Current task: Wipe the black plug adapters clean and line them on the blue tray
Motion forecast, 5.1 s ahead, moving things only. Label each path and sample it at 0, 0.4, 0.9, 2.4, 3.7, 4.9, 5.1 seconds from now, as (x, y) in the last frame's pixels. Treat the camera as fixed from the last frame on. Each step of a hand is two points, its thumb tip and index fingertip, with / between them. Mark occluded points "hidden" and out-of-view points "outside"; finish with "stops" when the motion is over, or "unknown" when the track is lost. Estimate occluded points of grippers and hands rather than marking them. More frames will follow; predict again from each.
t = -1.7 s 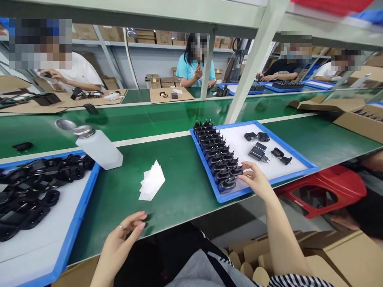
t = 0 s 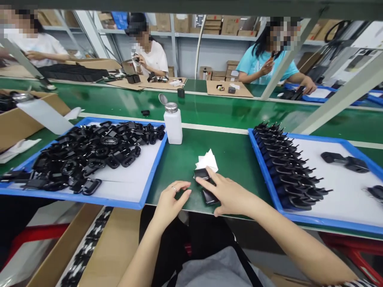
black plug adapter: (209, 195) (214, 193) (217, 190) (379, 237) (322, 201) hidden hidden
black adapter body: (201, 175) (196, 172) (196, 172) (196, 172) (196, 172) (187, 181) (180, 185)
black two-pin plug cap: (145, 112) (145, 112) (145, 112) (145, 112) (145, 112) (163, 126) (151, 142)
left hand: (189, 190)/(191, 186) (212, 201)/(211, 184) (221, 195)/(213, 178) (209, 210)/(209, 200) (179, 185)/(180, 183) (194, 191)/(188, 167) (187, 194)/(183, 171)
right hand: (220, 210)/(201, 177) (222, 201)/(219, 186) (219, 190)/(217, 185) (341, 230)/(340, 213) (216, 143)/(221, 131) (173, 128)/(174, 123) (159, 139)/(162, 136)

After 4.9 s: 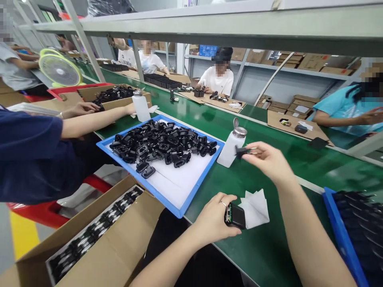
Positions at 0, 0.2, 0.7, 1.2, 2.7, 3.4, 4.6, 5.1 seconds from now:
black adapter body: (236, 216) (225, 215) (221, 213) (218, 212) (225, 217) (227, 217) hidden hidden
black two-pin plug cap: (242, 151) (221, 160) (242, 161) (252, 166) (231, 215) (231, 215) hidden hidden
left hand: (241, 234)/(240, 200) (231, 231)/(233, 202) (219, 224)/(226, 198) (221, 222)/(216, 196) (235, 226)/(224, 201) (236, 225)/(227, 202) (230, 233)/(228, 232) unknown
right hand: (245, 154)/(245, 150) (225, 160)/(227, 157) (245, 156)/(240, 158) (253, 161)/(247, 157) (232, 217)/(226, 206) (225, 214)/(222, 203) unknown

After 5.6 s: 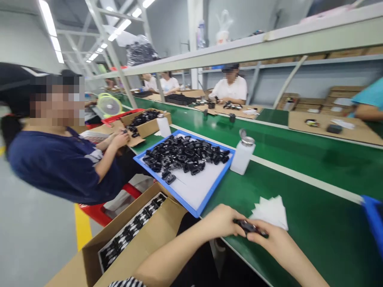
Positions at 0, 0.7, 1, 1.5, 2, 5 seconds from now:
black adapter body: (244, 227) (248, 237) outside hidden outside hidden
black two-pin plug cap: (251, 228) (250, 236) outside hidden outside hidden
left hand: (246, 237)/(250, 230) (251, 245)/(255, 230) outside/(286, 248) (251, 242)/(250, 230) (247, 238)/(246, 230) (262, 222)/(257, 205)
right hand: (249, 232)/(242, 227) (250, 250)/(254, 240) outside/(283, 272) unknown

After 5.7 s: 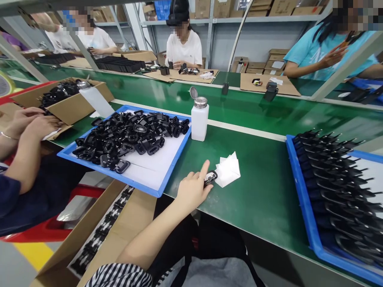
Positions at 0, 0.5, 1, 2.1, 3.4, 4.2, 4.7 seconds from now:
black adapter body: (198, 177) (190, 178) (190, 180) (192, 179) (188, 184) (191, 183) (193, 183)
black two-pin plug cap: hidden hidden (237, 194) (235, 191) (191, 182) (196, 181) (193, 180)
left hand: (210, 184)/(209, 163) (195, 181)/(187, 155) (187, 185)/(178, 167) (193, 185)/(190, 174) (194, 189)/(190, 173) (191, 186)/(191, 174) (192, 189)/(189, 185)

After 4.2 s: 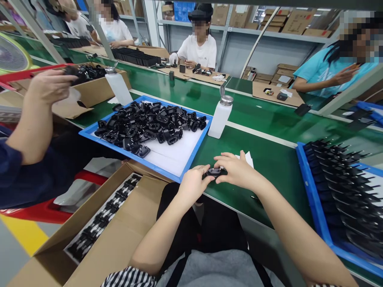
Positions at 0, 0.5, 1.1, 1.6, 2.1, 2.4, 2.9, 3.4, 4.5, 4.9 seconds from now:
black adapter body: (211, 174) (213, 173) (214, 173) (212, 172) (214, 151) stops
black two-pin plug cap: (218, 171) (215, 170) (215, 170) (212, 169) (215, 148) stops
black two-pin plug cap: (256, 198) (256, 198) (256, 198) (256, 198) (256, 198) (265, 198) (238, 167) (230, 169) stops
left hand: (211, 176)/(211, 165) (212, 179)/(208, 175) (210, 180)/(208, 175) (208, 179)/(208, 172) (210, 156)/(209, 149) (221, 178)/(215, 160) (225, 176)/(224, 166) (225, 178)/(223, 165) (223, 175)/(223, 168) (223, 177)/(222, 170)
right hand: (216, 180)/(215, 172) (216, 178)/(218, 175) (216, 177)/(218, 174) (215, 178)/(217, 175) (265, 181)/(260, 174) (265, 206)/(259, 195) (240, 169)/(239, 167) (230, 172)/(229, 169) (232, 174)/(229, 171) (231, 174)/(229, 172)

